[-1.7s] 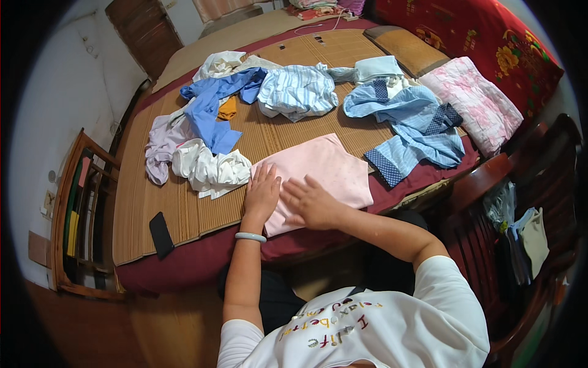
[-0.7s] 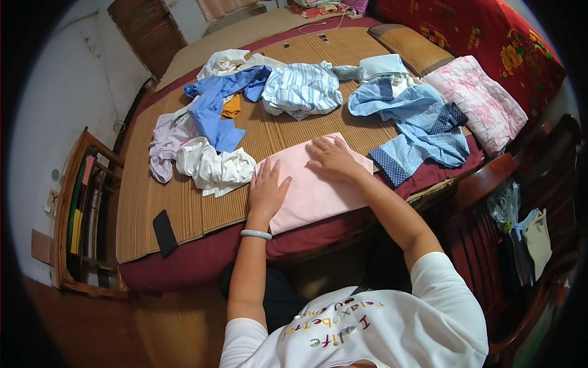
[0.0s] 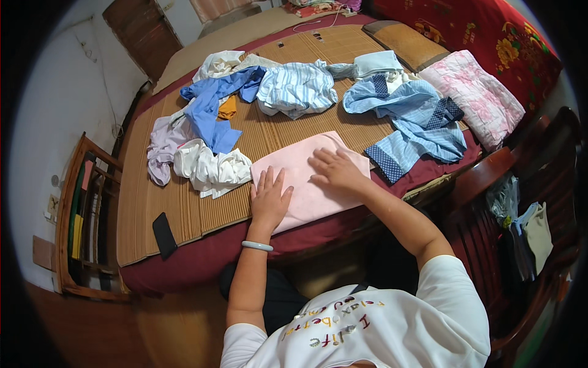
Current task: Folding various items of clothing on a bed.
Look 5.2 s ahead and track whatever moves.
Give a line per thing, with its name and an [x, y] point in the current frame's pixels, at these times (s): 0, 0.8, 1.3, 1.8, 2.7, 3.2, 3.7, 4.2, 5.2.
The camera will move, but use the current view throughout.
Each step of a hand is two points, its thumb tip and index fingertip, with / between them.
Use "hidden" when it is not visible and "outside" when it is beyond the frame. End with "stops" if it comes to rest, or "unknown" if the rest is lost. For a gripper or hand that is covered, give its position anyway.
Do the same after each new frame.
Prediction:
right hand: [314, 179]/[313, 159] [323, 173]/[322, 153] [301, 192]/[295, 170] [320, 152]/[323, 135] [296, 204]/[291, 181] [323, 169]/[325, 149] [323, 169]/[325, 149] [292, 194]/[287, 172] [310, 182]/[309, 161]

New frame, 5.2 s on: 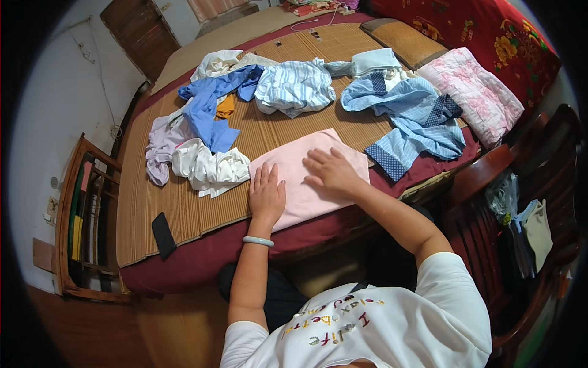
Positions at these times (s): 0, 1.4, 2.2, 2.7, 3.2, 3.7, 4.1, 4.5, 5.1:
folded pink garment: [309, 178] [309, 178] [309, 170] [401, 178] [556, 201] [541, 232] stops
left hand: [282, 183]/[274, 166] [286, 180]/[277, 162] [271, 176]/[270, 165] [243, 164]/[250, 161] [252, 172]/[256, 168] [249, 179]/[252, 174] [250, 178]/[253, 173] [260, 181]/[263, 177] [275, 180]/[276, 176]
right hand: [309, 180]/[307, 159] [325, 216]/[318, 216] [307, 176]/[304, 178] [408, 160]/[392, 153] [565, 198]/[560, 191] [536, 246]/[532, 244] [524, 229]/[521, 226] [487, 147]/[483, 145] [349, 161]/[349, 157]

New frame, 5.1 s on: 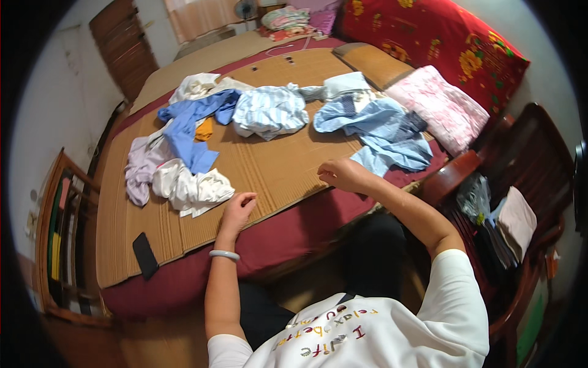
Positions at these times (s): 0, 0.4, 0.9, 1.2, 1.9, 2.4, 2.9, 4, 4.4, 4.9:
pale lilac shorts: [139, 175] [139, 175] [139, 175] [139, 175] [139, 175] [157, 147] [151, 148] [273, 213] [278, 214] [270, 218]
left hand: [253, 200]/[254, 196] [250, 196]/[249, 192] [234, 199]/[227, 190] [236, 205]/[229, 195] [237, 204]/[235, 202] [270, 185]/[266, 181] [246, 198]/[238, 198] [326, 240]/[315, 214] [243, 208]/[243, 198] [222, 212]/[223, 196]
right hand: [323, 178]/[322, 175] [288, 189]/[285, 175] [287, 186]/[284, 174] [262, 184]/[259, 176] [170, 183]/[165, 179] [162, 175]/[165, 169] [159, 103]/[154, 106] [305, 153]/[300, 149] [316, 142]/[313, 143] [293, 164]/[289, 164]

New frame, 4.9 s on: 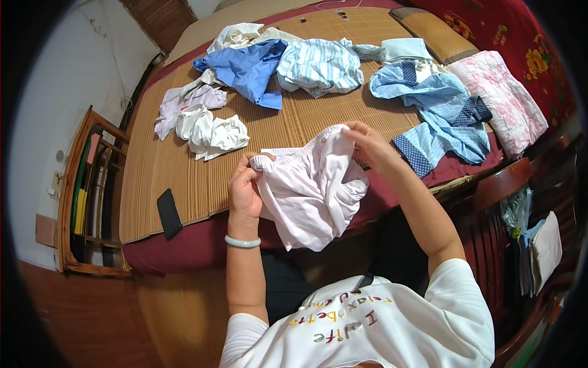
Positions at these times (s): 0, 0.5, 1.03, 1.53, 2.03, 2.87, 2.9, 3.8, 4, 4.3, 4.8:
pale lilac shorts: [311, 189] [297, 186] [295, 186] [294, 187] [298, 189] [298, 189] [297, 189] [299, 190] [301, 190] [302, 187] [304, 185]
left hand: [257, 175]/[259, 157] [231, 169]/[228, 153] [230, 170]/[233, 166] [241, 175]/[245, 166] [278, 167]/[271, 162] [259, 155]/[265, 164] [258, 154]/[264, 163] [267, 162]/[268, 163] [270, 172]/[268, 167] [255, 177]/[253, 168] [247, 166]/[251, 148]
right hand: [344, 129]/[339, 128] [331, 135]/[328, 120] [365, 127]/[361, 121] [341, 157]/[330, 146] [315, 179]/[310, 171] [319, 185]/[310, 173] [319, 187]/[309, 176] [324, 148]/[324, 137] [329, 143]/[326, 135] [353, 120]/[353, 114] [358, 111]/[350, 115]

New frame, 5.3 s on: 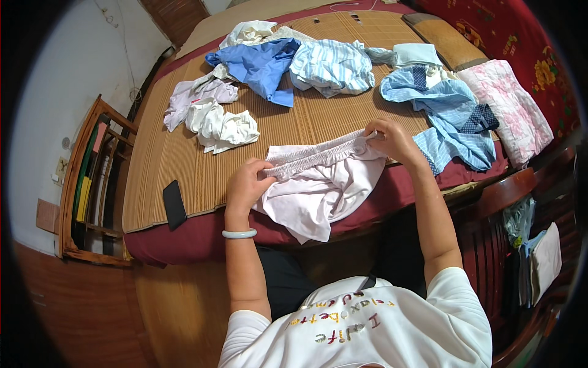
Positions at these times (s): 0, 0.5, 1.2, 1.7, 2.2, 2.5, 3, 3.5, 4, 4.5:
pale lilac shorts: [319, 182] [314, 177] [312, 176] [317, 176] [309, 168] [286, 128] [237, 134] outside [320, 224] [297, 226]
left hand: [275, 180]/[272, 168] [243, 163]/[236, 157] [234, 161]/[232, 150] [248, 169]/[247, 163] [236, 147]/[229, 141] [176, 96]/[175, 86] unknown
right hand: [373, 141]/[369, 133] [377, 127]/[377, 121] [370, 129]/[375, 122] [371, 124]/[375, 124] [366, 115]/[365, 102] [374, 51]/[372, 35] unknown

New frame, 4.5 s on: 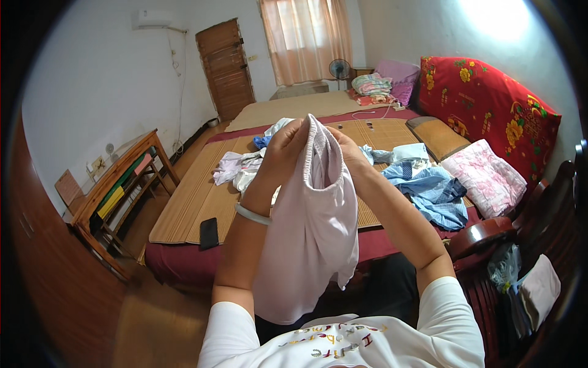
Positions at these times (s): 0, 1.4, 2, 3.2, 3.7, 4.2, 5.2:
pale lilac shorts: [311, 221] [315, 221] [317, 236] [321, 256] [323, 251] [335, 226] [296, 199]
left hand: [308, 123]/[317, 136] [298, 146]/[296, 148] [291, 168]/[289, 169] [290, 213]/[291, 205] [299, 213]/[300, 199] [318, 152]/[321, 129] [226, 146]/[212, 137]
right hand: [314, 134]/[307, 128] [348, 203]/[346, 188] [356, 227]/[345, 210] [377, 236]/[373, 230] [370, 231]/[374, 216] [319, 133]/[307, 120] [360, 221]/[357, 197]

